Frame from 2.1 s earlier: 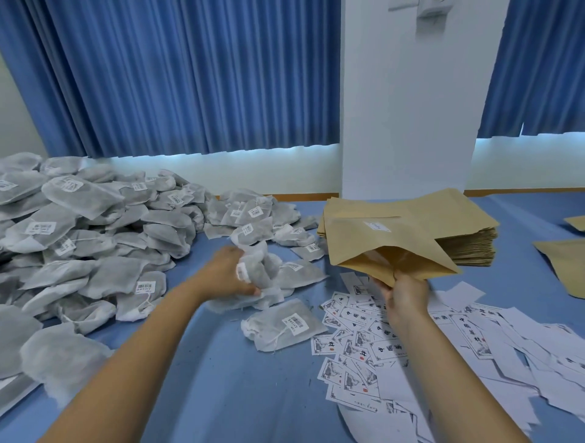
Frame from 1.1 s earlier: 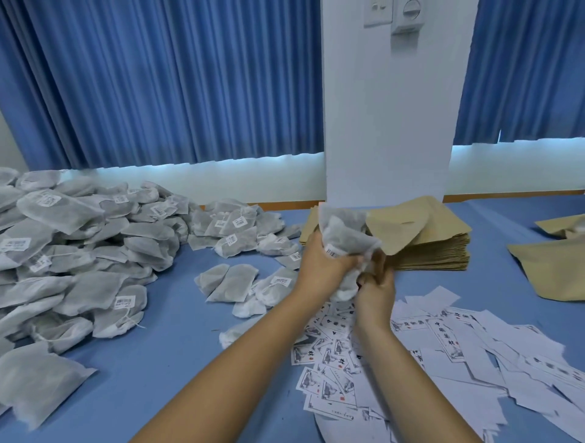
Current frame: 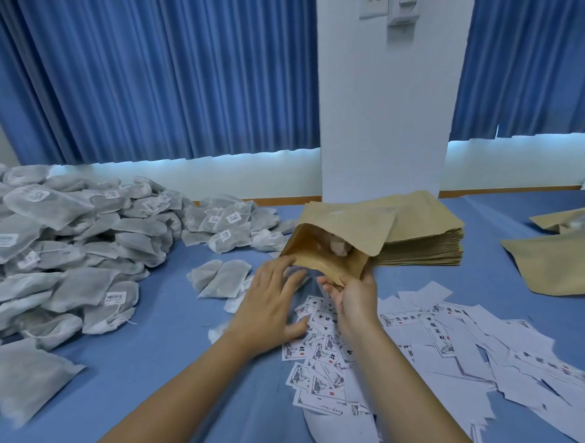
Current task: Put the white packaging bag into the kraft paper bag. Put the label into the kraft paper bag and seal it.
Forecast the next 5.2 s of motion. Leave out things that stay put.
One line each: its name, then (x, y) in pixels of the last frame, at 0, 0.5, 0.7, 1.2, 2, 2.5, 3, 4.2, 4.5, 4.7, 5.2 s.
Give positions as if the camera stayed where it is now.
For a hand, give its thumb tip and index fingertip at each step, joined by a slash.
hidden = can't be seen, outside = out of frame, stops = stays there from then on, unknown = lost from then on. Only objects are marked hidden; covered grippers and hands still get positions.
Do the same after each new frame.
kraft paper bag with sticker: (346, 233) (358, 242) (352, 244) (354, 246) (307, 233) (292, 244) (278, 256) (281, 259) (281, 264) (272, 262) (278, 261)
bunch of white sachets: (234, 309) (234, 309) (234, 309) (260, 313) (261, 305) (262, 298) stops
printed paper label: hidden hidden hidden hidden hidden hidden hidden (310, 265) (292, 274) (278, 280) hidden
left hand: (303, 310)/(301, 274) (283, 290)/(274, 278) (287, 286)/(280, 258) (281, 333)/(274, 306) (303, 243)/(299, 238) (273, 263)/(248, 235) (259, 292)/(260, 257) (260, 302)/(265, 267) (263, 302)/(267, 267) (241, 296)/(244, 259) (252, 300)/(261, 260)
right hand: (343, 276)/(347, 254) (353, 281)/(352, 266) (347, 281)/(346, 266) (348, 285)/(347, 270) (312, 286)/(308, 257) (322, 279)/(323, 262) (321, 306)/(327, 313) (294, 287)/(309, 258) (277, 299)/(276, 293) (309, 282)/(292, 285) (296, 279)/(295, 279)

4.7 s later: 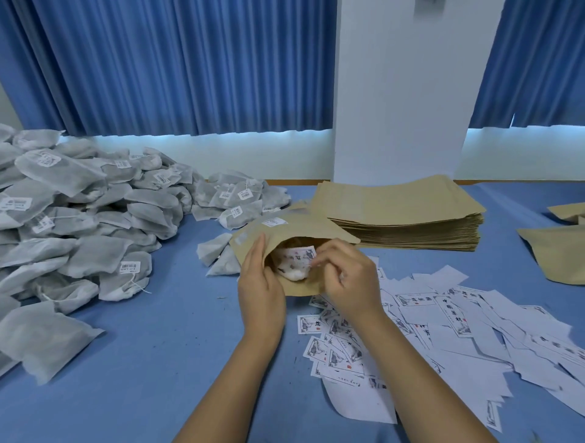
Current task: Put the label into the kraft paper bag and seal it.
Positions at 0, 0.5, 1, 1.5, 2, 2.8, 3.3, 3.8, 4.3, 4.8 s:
kraft paper bag with sticker: (291, 237) (297, 237) (306, 243) (306, 227) (293, 249) (288, 245) (285, 244) (288, 248) (292, 252) (300, 249)
left hand: (259, 270)/(263, 233) (270, 274)/(280, 235) (287, 276)/(306, 281) (304, 249)/(316, 246) (298, 271)/(301, 279) (290, 273)/(285, 261) (298, 273)/(295, 275) (304, 277)/(302, 270) (307, 280)/(304, 271) (319, 261)/(319, 262)
right hand: (330, 259)/(312, 261) (315, 256)/(312, 256) (345, 247)/(334, 248) (347, 246)/(339, 239) (349, 266)/(350, 273) (325, 271)/(326, 274) (323, 269)/(324, 271) (320, 261)/(323, 262) (324, 270)/(329, 269) (332, 263)/(334, 262)

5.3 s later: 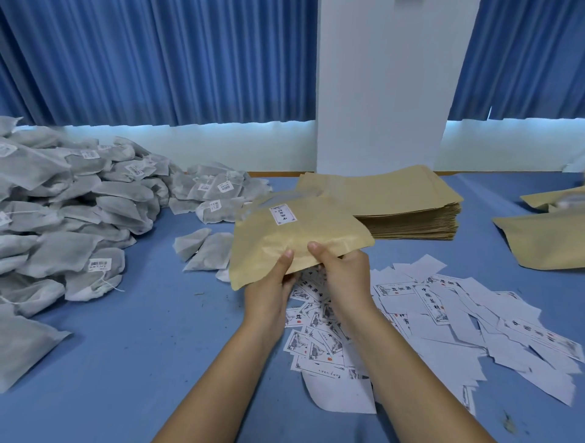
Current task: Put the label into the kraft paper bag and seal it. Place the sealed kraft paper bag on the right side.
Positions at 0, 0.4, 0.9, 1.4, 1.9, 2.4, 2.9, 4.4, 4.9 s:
kraft paper bag with sticker: (294, 236) (304, 233) (313, 232) (326, 233) (298, 235) (302, 224) outside outside outside
plain kraft paper bag: (380, 193) (380, 193) (380, 193) (380, 193) (380, 193) (380, 193) (380, 193) (379, 191) (415, 188)
left hand: (294, 251)/(282, 243) (292, 258)/(283, 248) (284, 256)/(283, 253) (280, 259)/(280, 257) (289, 263)/(277, 254) (252, 246)/(257, 235) (460, 260)/(460, 245) (385, 214)/(392, 212) (364, 219)/(380, 209)
right hand: (309, 244)/(313, 242) (304, 257)/(309, 251) (304, 261)/(309, 254) (302, 259)/(313, 255) (320, 248)/(318, 246) (352, 248)/(341, 248) outside (393, 261)/(385, 256) (472, 208)/(416, 206)

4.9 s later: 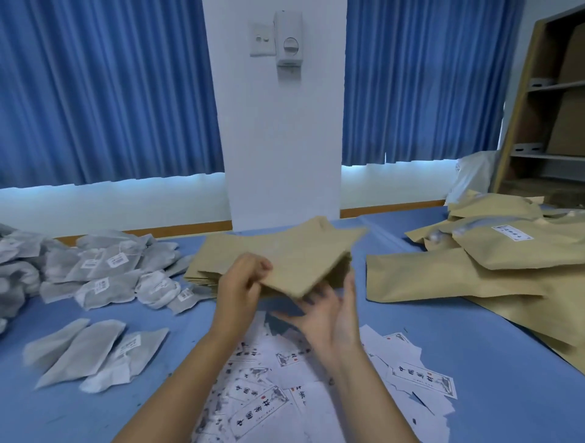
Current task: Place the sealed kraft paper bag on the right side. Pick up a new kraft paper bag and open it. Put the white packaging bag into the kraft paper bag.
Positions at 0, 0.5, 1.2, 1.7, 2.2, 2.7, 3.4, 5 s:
plain kraft paper bag: (288, 256) (234, 300) (214, 303) (212, 308) (219, 310) (212, 301) (231, 261) (248, 257)
bunch of white sachets: (93, 353) (93, 353) (93, 353) (93, 353) (93, 353) (93, 353) (104, 350) (178, 306)
left hand: (252, 288)/(265, 276) (265, 363)/(267, 332) (222, 340)/(226, 341) (218, 335)/(215, 339) (220, 351)/(222, 343) (223, 345)/(222, 320) (141, 332)/(118, 308) (181, 317)/(170, 306)
right hand: (341, 267)/(301, 266) (250, 320)/(237, 333) (232, 344)/(223, 329) (238, 331)/(214, 333) (237, 344)/(218, 333) (236, 345)/(219, 338) (289, 295)/(277, 275) (276, 288)/(270, 276)

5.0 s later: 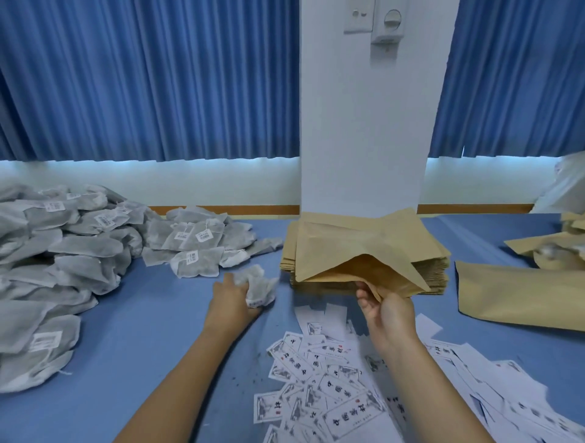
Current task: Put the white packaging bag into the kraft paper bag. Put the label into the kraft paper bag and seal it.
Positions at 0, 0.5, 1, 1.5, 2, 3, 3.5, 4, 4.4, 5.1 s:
plain kraft paper bag: (356, 253) (367, 270) (356, 267) (345, 263) (319, 270) (242, 303) (284, 313) (250, 311) (250, 313) (254, 314)
bunch of white sachets: (256, 287) (268, 311) (344, 309) (333, 302) (337, 301) hidden hidden (273, 326) (273, 326) hidden
left hand: (264, 299)/(253, 286) (266, 310)/(267, 291) (352, 341)/(336, 297) (340, 320)/(331, 292) (297, 303)/(300, 284) (275, 325)/(269, 309) (264, 303)/(276, 278) (260, 323)/(259, 305) (255, 322)/(257, 304) (262, 326)/(269, 311)
right hand: (370, 287)/(366, 274) (374, 312)/(362, 302) unknown

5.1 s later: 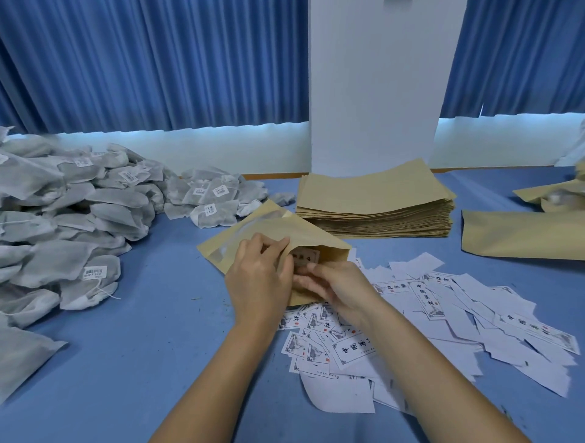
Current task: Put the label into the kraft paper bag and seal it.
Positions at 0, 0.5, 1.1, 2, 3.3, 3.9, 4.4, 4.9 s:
plain kraft paper bag: (274, 242) (274, 250) (281, 251) (276, 256) (278, 260) (273, 254) (289, 240) (293, 248)
left hand: (281, 252)/(287, 239) (295, 272)/(299, 237) (275, 274)/(283, 234) (353, 313)/(322, 270) (352, 288)/(364, 312) (268, 259)/(273, 256) (292, 245)/(307, 239) (290, 257)/(280, 250)
right hand: (309, 265)/(301, 266) (321, 272)/(311, 270) (328, 285)/(313, 276) (336, 256)/(321, 263) (334, 261)/(330, 267) (320, 252)/(316, 251) (318, 247)/(316, 236) (302, 257)/(301, 253)

